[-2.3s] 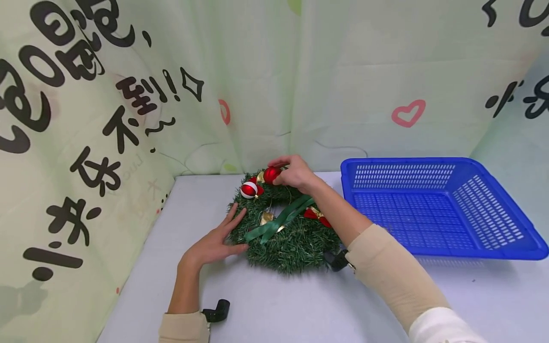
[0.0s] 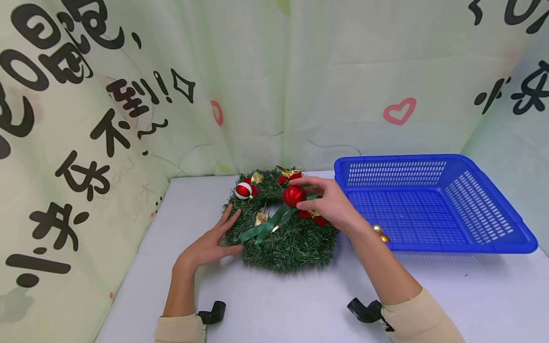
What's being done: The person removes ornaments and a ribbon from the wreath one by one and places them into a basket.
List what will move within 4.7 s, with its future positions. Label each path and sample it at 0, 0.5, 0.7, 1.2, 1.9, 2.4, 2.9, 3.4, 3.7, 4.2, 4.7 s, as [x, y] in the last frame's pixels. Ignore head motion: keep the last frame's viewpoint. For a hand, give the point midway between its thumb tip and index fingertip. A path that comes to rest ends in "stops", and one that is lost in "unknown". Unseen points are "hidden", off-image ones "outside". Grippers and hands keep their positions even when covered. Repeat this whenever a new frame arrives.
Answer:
shiny red ball ornament: [294, 196] [310, 195] [321, 195] [341, 192] [357, 192] [362, 195] [367, 202] [366, 211] [364, 215] stops
right hand: [300, 194] [317, 194] [327, 191] [348, 188] [364, 187] [368, 191] [371, 198] [369, 210] [367, 212] stops

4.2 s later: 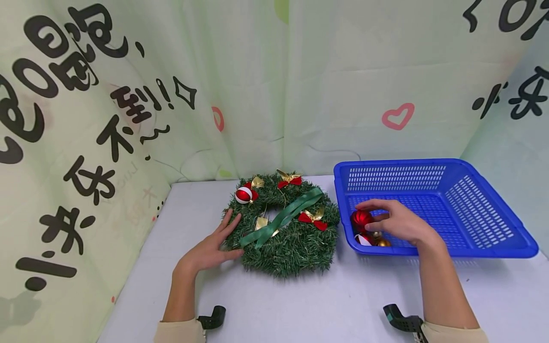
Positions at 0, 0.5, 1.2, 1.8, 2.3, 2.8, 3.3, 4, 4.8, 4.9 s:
right hand: [365, 217] [365, 217] [364, 216] [367, 210] [370, 190] [356, 180] [330, 178] [300, 177] [280, 178] [279, 177]

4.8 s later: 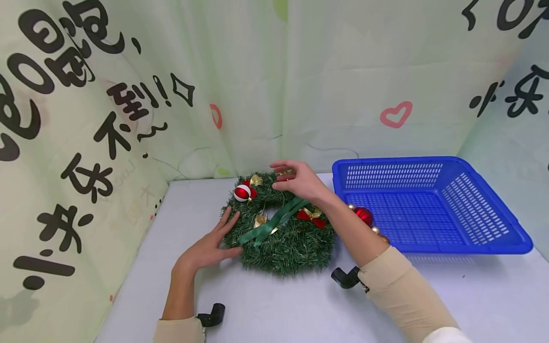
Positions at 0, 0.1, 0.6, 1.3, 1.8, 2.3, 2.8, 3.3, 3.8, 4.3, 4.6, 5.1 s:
right hand: [278, 175] [277, 175] [270, 174] [262, 176] [258, 179] [256, 183] [253, 186] stops

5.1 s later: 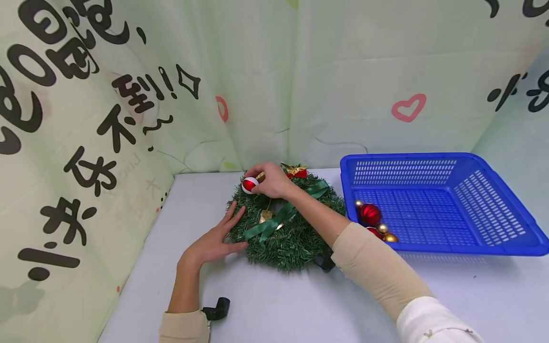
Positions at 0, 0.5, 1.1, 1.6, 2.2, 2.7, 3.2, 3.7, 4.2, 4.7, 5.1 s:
red and white striped ball ornament: [250, 186] [253, 184] [263, 182] [270, 181] [284, 181] [303, 182] [326, 183] [346, 188] [357, 192] [363, 192] [367, 194]
right hand: [257, 184] [259, 183] [270, 180] [277, 180] [290, 180] [309, 181] [332, 182] [352, 186] [362, 189] [370, 188] [373, 190]

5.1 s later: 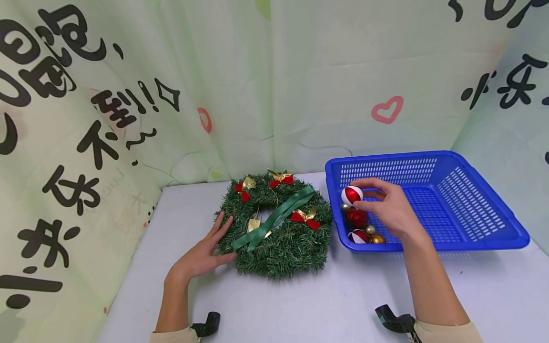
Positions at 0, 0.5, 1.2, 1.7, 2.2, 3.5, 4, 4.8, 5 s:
red and white striped ball ornament: [352, 196] [353, 203] [351, 208] [350, 210] [351, 221] stops
right hand: [358, 192] [356, 200] [354, 205] [354, 205] [354, 204] [350, 191] [333, 189] [312, 187] [310, 187]

